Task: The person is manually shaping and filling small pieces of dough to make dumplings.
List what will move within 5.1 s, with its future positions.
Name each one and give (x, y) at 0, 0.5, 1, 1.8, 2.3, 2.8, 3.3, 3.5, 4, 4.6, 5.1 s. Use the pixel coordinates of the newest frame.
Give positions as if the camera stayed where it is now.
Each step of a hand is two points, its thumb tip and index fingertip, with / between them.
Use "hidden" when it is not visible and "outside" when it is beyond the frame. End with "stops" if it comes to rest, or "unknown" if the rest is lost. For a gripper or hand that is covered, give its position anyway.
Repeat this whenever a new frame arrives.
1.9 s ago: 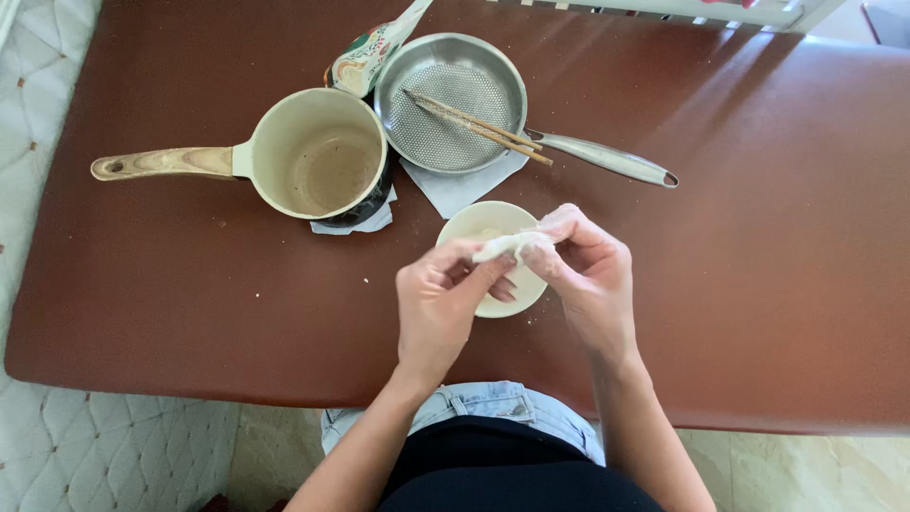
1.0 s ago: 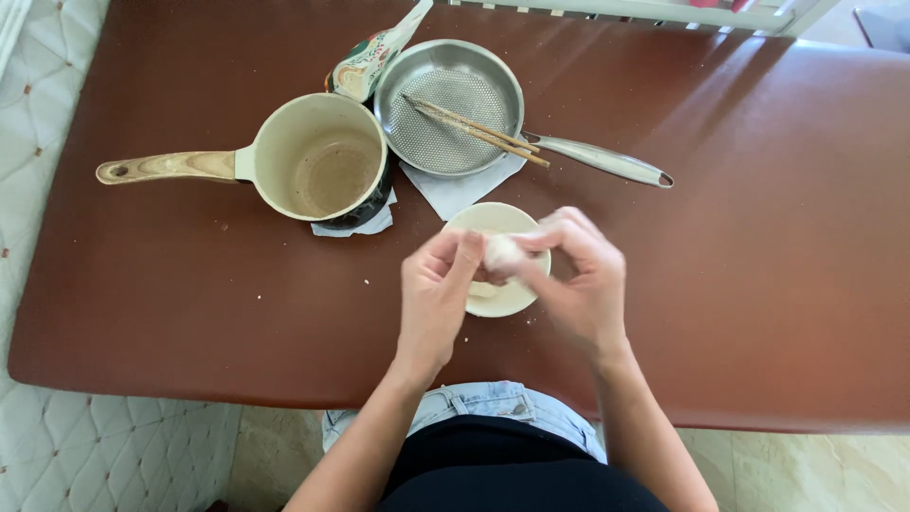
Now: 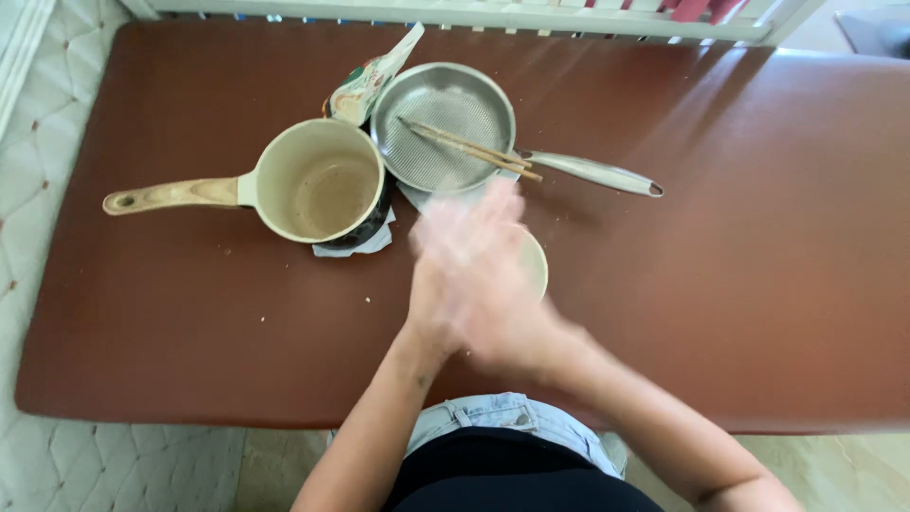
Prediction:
small white piece of dough: hidden hidden hidden hidden hidden (503, 224) (516, 235) (520, 238) (527, 220) (495, 226) (495, 236)
left hand: (481, 230)/(534, 209) (505, 259)/(505, 219) (452, 205)/(503, 175) (468, 219)/(492, 185) (481, 228)/(512, 210) (482, 228)/(504, 231) (523, 247)/(519, 221) (498, 239)/(503, 230) (496, 227)/(507, 218) (482, 235)/(491, 226) (486, 243)/(490, 234)
right hand: (458, 300)/(444, 221) (463, 247)/(451, 171) (442, 265)/(450, 190) (414, 334)/(389, 266) (505, 168)/(511, 109) (505, 245)/(503, 217) (539, 224)/(527, 238) (556, 218)/(546, 229) (557, 210)/(544, 214) (515, 248)/(511, 212) (496, 259)/(501, 222)

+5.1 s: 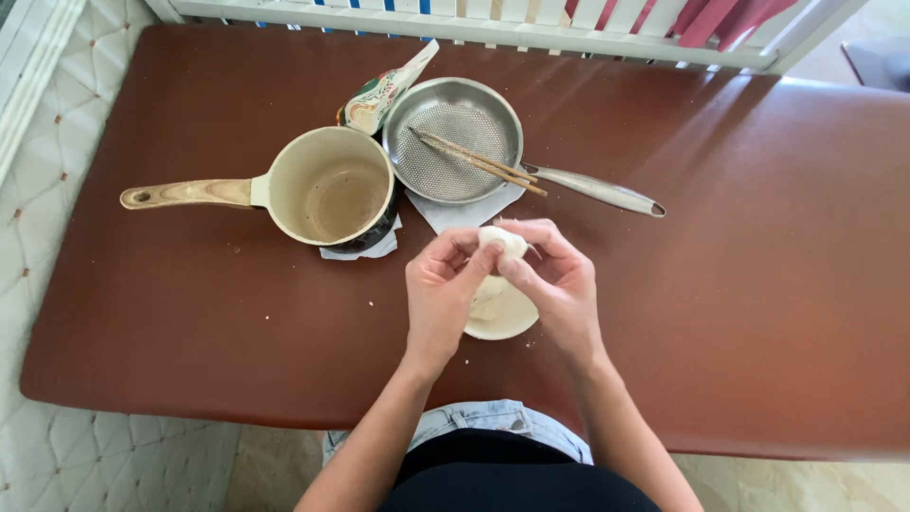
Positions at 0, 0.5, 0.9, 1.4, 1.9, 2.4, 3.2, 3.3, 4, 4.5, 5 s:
small white piece of dough: (502, 242) (499, 250) (475, 229) (516, 237) (476, 227) (492, 240) (494, 233) (495, 223) hidden hidden hidden
left hand: (493, 249)/(497, 240) (467, 242)/(493, 245) (469, 242)/(454, 199) (496, 252)/(490, 234) (471, 236)/(474, 219) (486, 250)/(484, 229) (461, 242)/(475, 237) (477, 247)/(482, 223) (467, 219)/(532, 210) (505, 213)/(542, 218) (457, 178)/(541, 182)
right hand: (502, 264)/(508, 229) (527, 243)/(507, 251) (525, 239)/(484, 231) (513, 250)/(513, 232) (515, 271)/(499, 218) (499, 251)/(495, 228) (545, 225)/(509, 210) (526, 242)/(518, 201) (502, 208)/(505, 141) (456, 259)/(467, 195) (457, 227)/(452, 150)

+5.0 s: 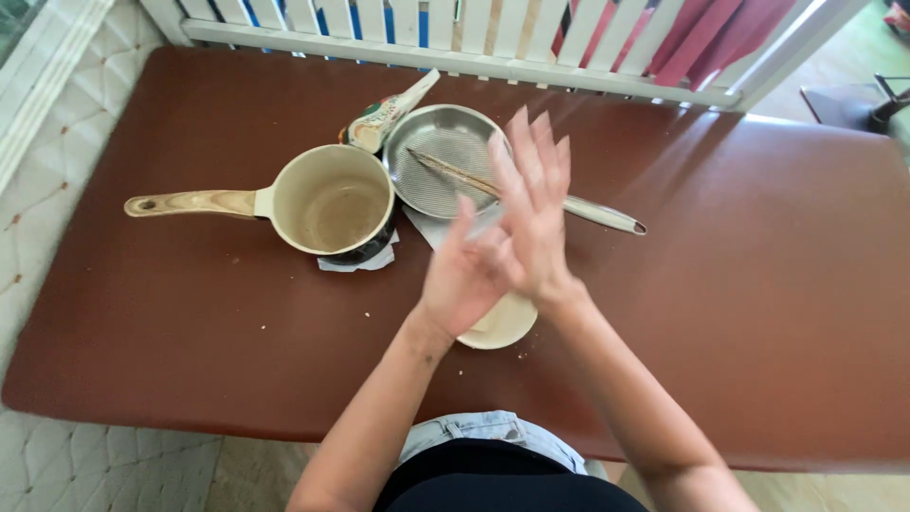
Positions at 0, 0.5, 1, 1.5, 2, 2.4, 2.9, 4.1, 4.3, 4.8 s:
small white piece of dough: hidden hidden hidden hidden hidden hidden hidden (527, 241) (542, 258) (541, 271)
left hand: (461, 198)/(537, 205) (461, 232)/(512, 212) (452, 206)/(524, 202) (478, 221)/(521, 211) (460, 208)/(524, 201) (423, 206)/(500, 193) (466, 221)/(499, 183) (498, 221)/(540, 217) (520, 244)/(553, 234) (518, 241)/(548, 250)
right hand: (461, 242)/(459, 171) (429, 345)/(423, 301) (468, 226)/(465, 148) (444, 331)/(407, 266) (464, 269)/(450, 203) (471, 241)/(473, 191) (436, 320)/(402, 264) (536, 278)/(550, 216) (537, 278)/(543, 233) (533, 292)/(545, 257)

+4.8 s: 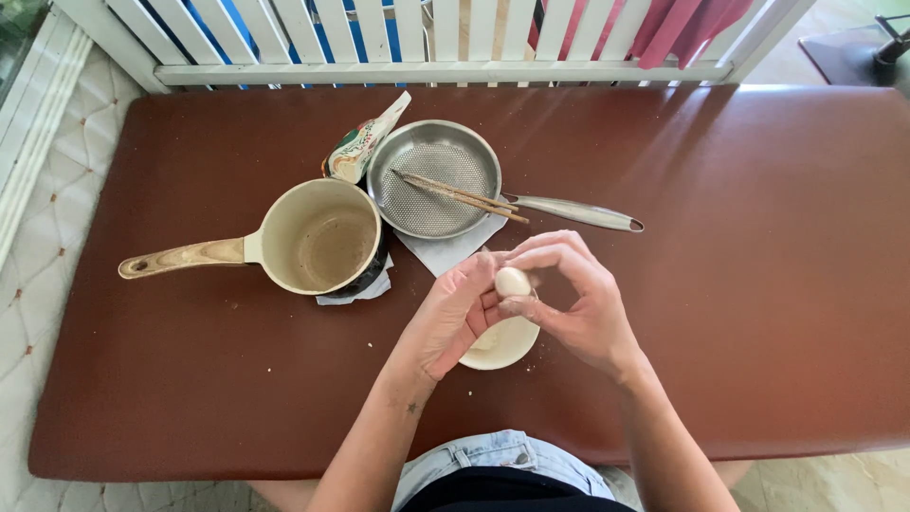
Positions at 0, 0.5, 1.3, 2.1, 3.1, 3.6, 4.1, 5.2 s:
small white piece of dough: (512, 283) (512, 281) (499, 281) (476, 296) hidden hidden (461, 284) (443, 277)
left hand: (484, 255)/(520, 259) (496, 268)/(513, 261) (500, 279)/(504, 267) (418, 226)/(507, 225) (472, 251)/(525, 242) (436, 237)/(505, 213) (385, 223)/(473, 208) (398, 211)/(455, 159)
right hand: (505, 306)/(514, 268) (501, 307)/(503, 250) (498, 307)/(503, 250) (486, 294)/(483, 278) (461, 270)/(444, 213) (444, 263)/(437, 184) (524, 255)/(482, 182) (457, 350)/(446, 285)

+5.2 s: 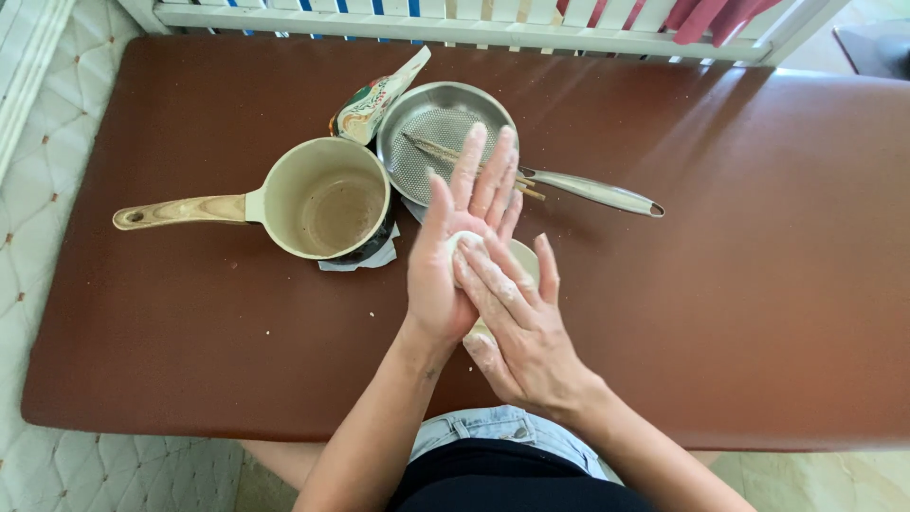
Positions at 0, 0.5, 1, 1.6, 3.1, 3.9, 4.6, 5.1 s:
small white piece of dough: (464, 253) (467, 256) (466, 249) (485, 262) (525, 245) (528, 258) (523, 252) (519, 258)
left hand: (421, 179)/(483, 125) (384, 183)/(489, 144) (388, 182)/(468, 120) (421, 192)/(475, 125) (439, 187)/(526, 153) (430, 198)/(481, 187) (508, 252)/(510, 238) (511, 265)/(509, 242)
right hand: (473, 330)/(464, 262) (530, 305)/(492, 231) (468, 336)/(462, 260) (481, 278)/(499, 256) (569, 202)/(588, 114) (514, 280)/(518, 251) (537, 267)/(528, 237) (530, 264)/(523, 259)

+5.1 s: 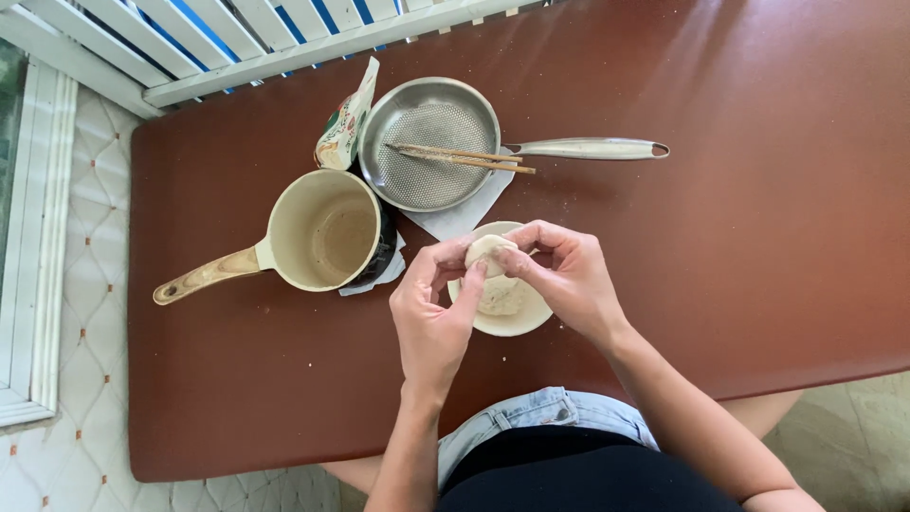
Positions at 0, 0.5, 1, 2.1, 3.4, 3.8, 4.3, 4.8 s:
small white piece of dough: (491, 255) (484, 255) (489, 250) (499, 237) (491, 240) stops
left hand: (479, 265)/(473, 243) (479, 262)/(474, 239) (478, 266)/(475, 241) (477, 254)/(448, 208) (483, 250)/(481, 223) (493, 252)/(476, 226) (494, 252)/(479, 224) (485, 252)/(477, 234)
right hand: (505, 258)/(500, 251) (495, 264)/(498, 229) (493, 267)/(489, 240) (511, 233)/(505, 226) (503, 249)/(498, 243) stops

